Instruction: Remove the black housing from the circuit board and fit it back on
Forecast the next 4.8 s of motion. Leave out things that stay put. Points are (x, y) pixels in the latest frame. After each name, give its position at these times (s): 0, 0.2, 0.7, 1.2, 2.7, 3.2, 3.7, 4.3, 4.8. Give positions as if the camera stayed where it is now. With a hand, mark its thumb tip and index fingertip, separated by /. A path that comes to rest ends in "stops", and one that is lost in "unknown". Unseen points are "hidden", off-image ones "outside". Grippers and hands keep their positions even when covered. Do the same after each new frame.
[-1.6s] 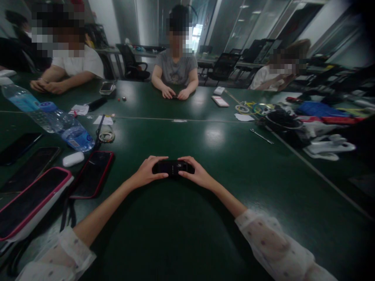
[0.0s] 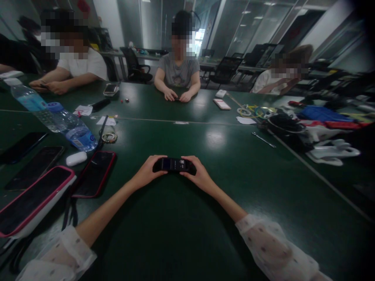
black plastic housing: (176, 165) (177, 163) (197, 150) (200, 154) (177, 159) (177, 158) (176, 160) (175, 166) (175, 168)
left hand: (165, 171)/(167, 157) (165, 172)/(165, 154) (163, 169)/(165, 155) (163, 168)/(165, 154) (163, 171)/(162, 150) (163, 169)/(162, 148) (164, 170)/(161, 148) (166, 167)/(164, 152) (166, 168)/(165, 156)
right hand: (182, 173)/(182, 158) (183, 171)/(183, 158) (197, 159)/(206, 152) (198, 160)/(211, 151) (186, 167)/(186, 152) (187, 167)/(185, 151) (186, 168)/(181, 154) (183, 174)/(181, 160) (183, 174)/(181, 159)

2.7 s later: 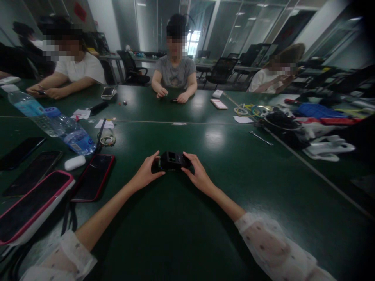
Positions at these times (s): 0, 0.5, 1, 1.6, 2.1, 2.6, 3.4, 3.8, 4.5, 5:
black plastic housing: (176, 160) (175, 159) (174, 161) (173, 167) (174, 169) (174, 169) (175, 167) (174, 169) (174, 165) (174, 165)
left hand: (162, 172)/(160, 151) (162, 170)/(160, 149) (163, 171)/(159, 149) (164, 169)/(163, 154) (164, 169)/(164, 157) stops
right hand: (184, 168)/(184, 152) (186, 167)/(183, 152) (184, 169)/(180, 155) (182, 174)/(180, 161) (181, 175)/(179, 160) (181, 176)/(179, 163) (182, 174)/(180, 161) (182, 175)/(180, 162) (182, 171)/(180, 160) (181, 173)/(180, 158)

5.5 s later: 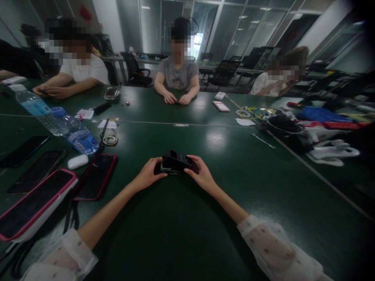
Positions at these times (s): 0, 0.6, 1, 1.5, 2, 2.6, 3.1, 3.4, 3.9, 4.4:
black plastic housing: (180, 161) (196, 154) (195, 155) (187, 155) (176, 163) (175, 167) (175, 171) stops
right hand: (186, 169)/(188, 157) (197, 162)/(206, 155) (195, 163)/(205, 153) (190, 165)/(195, 153) (185, 172)/(185, 157) (183, 176)/(182, 161) (183, 174)/(180, 163) (183, 176)/(180, 166) (182, 177)/(180, 166) (181, 177)/(180, 163)

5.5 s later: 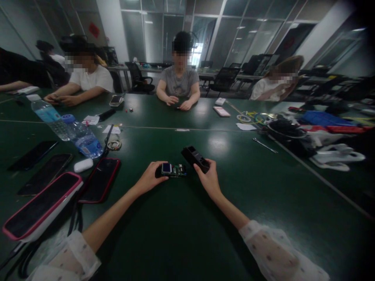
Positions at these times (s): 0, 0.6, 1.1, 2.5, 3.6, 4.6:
black plastic housing: (196, 159) (194, 162) (192, 158) (177, 167) (178, 168) (176, 175)
left hand: (167, 178)/(168, 163) (167, 176)/(167, 161) (167, 174)/(167, 161) (167, 178)/(163, 156) (169, 182)/(163, 155) (167, 172)/(169, 165)
right hand: (196, 165)/(204, 160) (194, 168)/(202, 159) (194, 167)/(200, 156) (187, 173)/(186, 157) (187, 174)/(185, 160) (183, 182)/(181, 169)

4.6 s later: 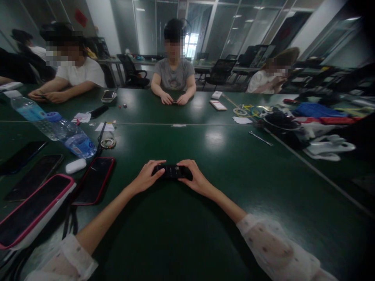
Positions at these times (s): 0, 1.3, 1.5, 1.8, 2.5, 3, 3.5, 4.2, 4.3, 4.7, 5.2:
black plastic housing: (173, 172) (174, 172) (174, 172) (174, 172) (173, 170) (173, 167) (187, 155) (196, 157) (197, 157) (196, 158) (190, 154)
left hand: (163, 169)/(165, 162) (164, 171)/(166, 163) (163, 170)/(166, 162) (163, 169)/(166, 162) (167, 178)/(165, 159) (165, 177)/(163, 158) stops
right hand: (180, 179)/(178, 165) (181, 181)/(178, 166) (182, 180)/(179, 165) (181, 180)/(178, 165) (180, 177)/(179, 163) (180, 176)/(180, 162) (191, 164)/(197, 154) (195, 161)/(208, 152) (197, 160)/(208, 152) (194, 163)/(205, 153) (193, 163)/(199, 151)

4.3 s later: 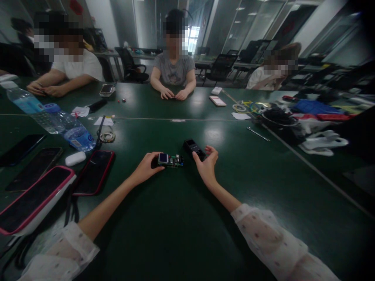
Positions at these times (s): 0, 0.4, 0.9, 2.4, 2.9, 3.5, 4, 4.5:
black plastic housing: (195, 151) (194, 151) (189, 147) (172, 166) (173, 165) (173, 165) (173, 164) (173, 162)
left hand: (163, 168)/(163, 154) (162, 168)/(163, 154) (163, 167)/(163, 154) (161, 162)/(163, 154) (163, 163)/(165, 154) (163, 163)/(165, 155) (167, 174)/(166, 151) (165, 169)/(166, 156)
right hand: (195, 153)/(206, 146) (193, 156)/(203, 147) (192, 155)/(197, 145) (177, 174)/(177, 159) (179, 173)/(177, 158) (179, 172)/(177, 158) (178, 171)/(177, 158) (179, 168)/(178, 156)

